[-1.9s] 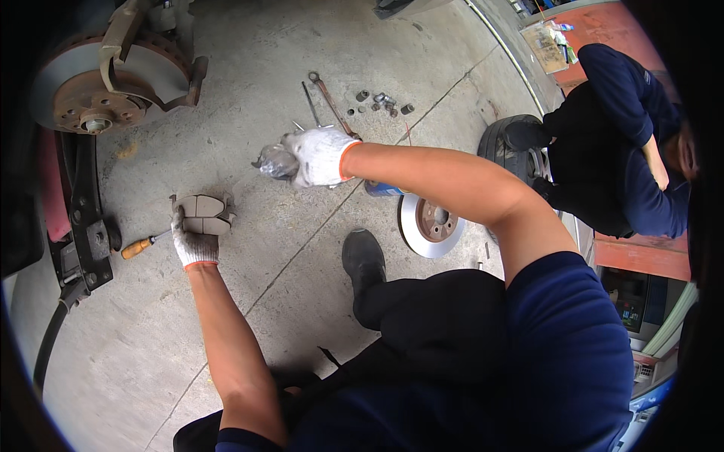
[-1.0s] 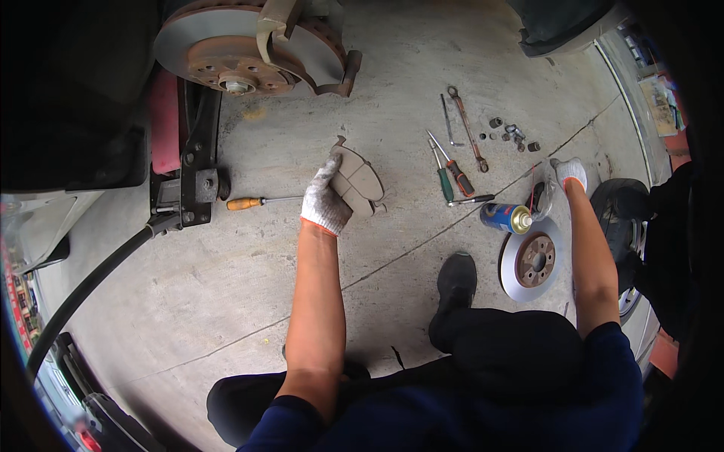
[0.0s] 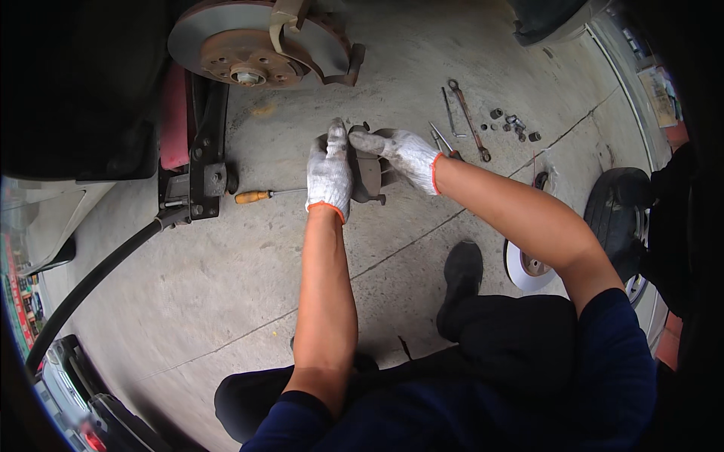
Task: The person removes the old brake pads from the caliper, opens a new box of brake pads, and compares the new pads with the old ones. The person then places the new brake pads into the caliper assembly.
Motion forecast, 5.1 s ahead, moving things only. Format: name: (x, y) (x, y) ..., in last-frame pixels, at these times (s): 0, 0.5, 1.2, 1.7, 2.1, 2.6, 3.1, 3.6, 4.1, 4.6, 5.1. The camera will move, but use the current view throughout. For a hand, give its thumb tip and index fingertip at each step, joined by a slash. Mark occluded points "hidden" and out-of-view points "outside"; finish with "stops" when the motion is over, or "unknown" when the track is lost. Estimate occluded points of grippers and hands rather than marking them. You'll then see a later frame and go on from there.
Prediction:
new dark brake pad with square clip: (324, 169) (310, 179) (315, 169) (331, 166) (341, 168) (343, 173) (367, 202) stops
new dark brake pad with square clip: (365, 167) (386, 173) (377, 171) (388, 152) (396, 150) (402, 172) (407, 188) (414, 188) (420, 184) stops
rusty brake caliper: hidden hidden hidden hidden hidden hidden hidden hidden (320, 14) (320, 14) (346, 9)
left hand: (333, 121)/(338, 131) (274, 144)/(289, 135) (254, 138)/(315, 117) (275, 129)/(332, 126) (288, 126)/(343, 129) (309, 145)/(333, 148) (353, 176)/(354, 181) (350, 181)/(350, 189) (334, 155)/(321, 150) (274, 174)/(263, 165) (287, 206)/(284, 201)
right hand: (354, 134)/(356, 148) (359, 157)/(364, 163) (351, 138)/(351, 155) (382, 99)/(364, 137) (400, 86)/(374, 135) (390, 165)/(395, 173) (403, 186)/(411, 182) (413, 184)/(424, 179) (389, 82)/(398, 76) (349, 27)/(340, 42) (373, 4)/(349, 13)

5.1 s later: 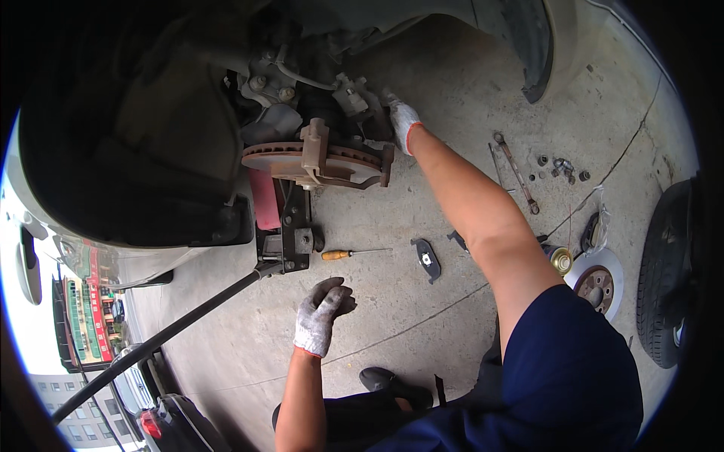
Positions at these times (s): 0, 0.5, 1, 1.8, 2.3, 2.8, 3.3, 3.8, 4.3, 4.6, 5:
rusty brake caliper: (364, 107) (371, 114) (372, 126) (377, 120) (372, 131) (376, 123) (284, 134) (272, 170) (281, 173) (264, 178) (264, 176)
worn rusty brake pad: hidden hidden hidden hidden hidden hidden hidden hidden (280, 157) (262, 171) (268, 167)
left hand: (337, 289)/(340, 281) (351, 286)/(356, 279) (423, 191)/(379, 166) (420, 136)/(382, 143) (416, 150)/(374, 159) (427, 142)/(385, 148) (328, 154)/(278, 170) (304, 192)/(267, 195) (310, 198)/(251, 175) (289, 204)/(234, 183) (242, 192)/(240, 179)
right hand: (388, 91)/(373, 101) (385, 81)/(386, 110) (377, 95)/(391, 133) (399, 109)/(398, 134) (401, 122)/(400, 139) (378, 63)/(377, 85) (339, 52)/(328, 81) (290, 109)/(293, 115) (298, 108)/(311, 104) (276, 136)/(290, 125) (288, 135)/(286, 127)

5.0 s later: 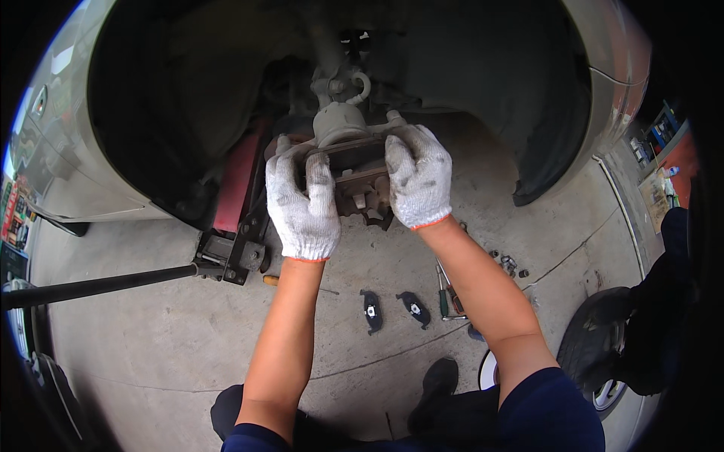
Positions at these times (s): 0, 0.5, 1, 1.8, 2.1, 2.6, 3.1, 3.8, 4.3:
rusty brake caliper: (348, 158) (348, 158) (352, 158) (344, 161) (343, 162) (328, 182) stops
worn rusty brake pad: (353, 153) (353, 158) (358, 171) (349, 176) (343, 167) (246, 190) (235, 252) (335, 315) (333, 316)
left hand: (316, 158)/(310, 146) (316, 160)/(312, 155) (318, 164)/(310, 160) (278, 178)/(295, 169) (273, 179)/(289, 172) (205, 181)/(215, 165) (193, 221)/(197, 210) (315, 291)/(320, 289) (314, 298)/(319, 296)
right hand: (392, 140)/(390, 132) (395, 138)/(391, 137) (392, 142)/(383, 141) (372, 141)/(383, 141) (370, 127)/(379, 121) (289, 210)/(297, 182) (289, 291)/(289, 276) (401, 316)/(403, 315) (385, 318)/(393, 317)

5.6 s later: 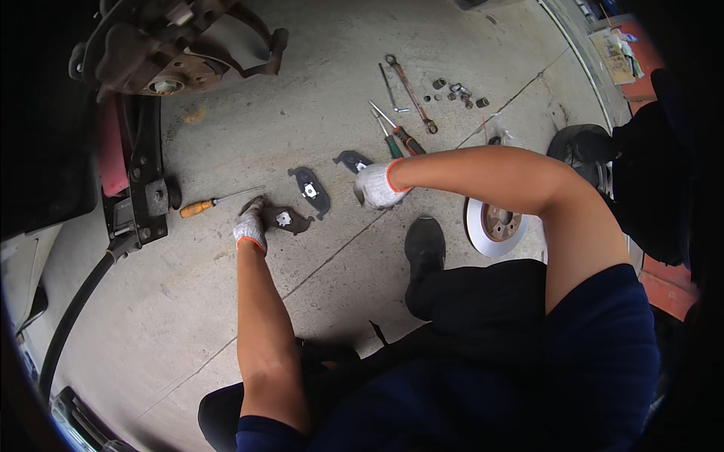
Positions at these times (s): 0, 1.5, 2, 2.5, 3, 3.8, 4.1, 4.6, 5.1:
new dark brake pad with star clip: hidden (455, 78) (354, 138) (353, 143) (355, 143) (362, 139) (365, 138) (357, 143) (367, 146)
new dark brake pad with star clip: hidden (478, 77) (385, 123) (386, 130) (388, 131) (386, 130) (387, 130) (384, 135) (392, 151)
clear plastic bag: hidden (468, 69) (360, 103) (364, 106) (365, 103) (370, 93) (372, 93) (384, 119) (378, 112)
left hand: (259, 199)/(261, 196) (264, 155)/(264, 152) (329, 133)/(349, 116) (329, 135)/(345, 119) (328, 136)/(344, 121) (354, 139)/(343, 113) (360, 135)/(342, 110) (343, 125)/(346, 118) (354, 124)/(349, 127)
right hand: (372, 211)/(377, 206) (475, 83)/(462, 71) (382, 136)/(364, 120) (398, 131)/(373, 120) (402, 134)/(375, 118) (402, 132)/(380, 119) (400, 130)/(383, 118) (384, 127)/(374, 120) (380, 126)/(368, 127)

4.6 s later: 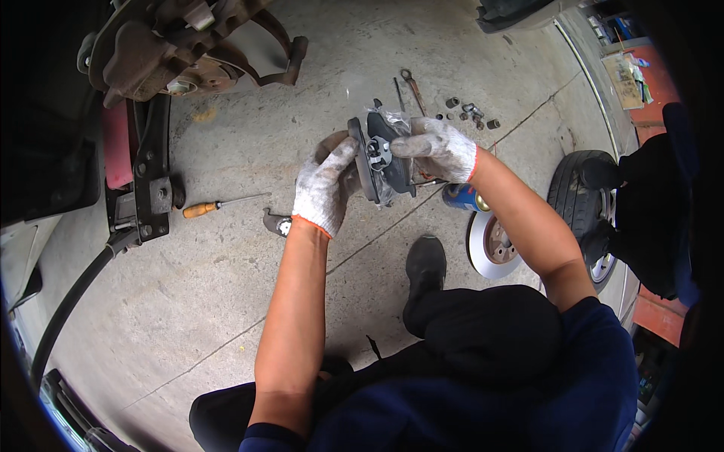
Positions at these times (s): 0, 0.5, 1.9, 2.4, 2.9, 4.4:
new dark brake pad with star clip: (363, 162) (373, 165) (509, 107) (495, 166) stops
new dark brake pad with star clip: (390, 155) (398, 172) hidden hidden hidden (497, 179)
clear plastic bag: (391, 138) (385, 130) (502, 86) (495, 154) (503, 160) (510, 151)
left hand: (349, 142)/(352, 133) (361, 141)/(355, 143) (241, 187)/(247, 189) (244, 227)/(244, 230) (252, 218)/(255, 222) (252, 195)/(253, 198)
right hand: (391, 147)/(381, 138) (386, 146)/(374, 144) (506, 97)/(507, 97) (498, 152)/(497, 156) (503, 147)/(504, 158) (520, 128)/(523, 132)

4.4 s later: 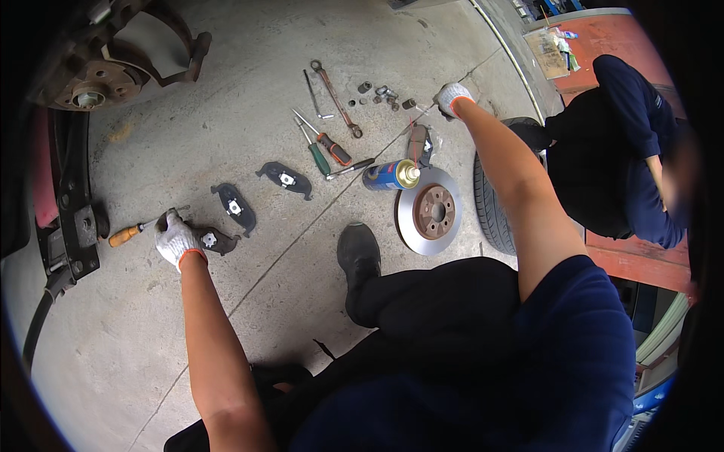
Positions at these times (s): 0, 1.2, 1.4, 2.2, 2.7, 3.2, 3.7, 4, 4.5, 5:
new dark brake pad with star clip: (417, 144) (397, 112) (385, 122) (364, 128) (364, 138) (371, 141) (360, 136) (359, 136) (361, 131) (356, 137)
clear plastic bag: (427, 127) (396, 111) (387, 115) (378, 115) (380, 107) (383, 107) (375, 129) (374, 128) (374, 126) (376, 103)
left hand: (170, 212)/(172, 216) (189, 187)/(191, 188) (189, 189)/(191, 190) (181, 191)/(182, 190) (175, 206)/(178, 205) (182, 200)/(184, 200) (190, 196)/(192, 197) (190, 199)/(193, 200) (185, 205)/(187, 205) (162, 211)/(164, 210)
right hand: (435, 104)/(438, 107) (389, 103)/(398, 111) (383, 108)/(387, 105) (387, 107)/(391, 106) (364, 125)/(367, 128) (362, 127)/(368, 128) (359, 125)/(365, 128) (356, 122)/(359, 127) (367, 120)/(372, 110) (367, 128)/(356, 120)

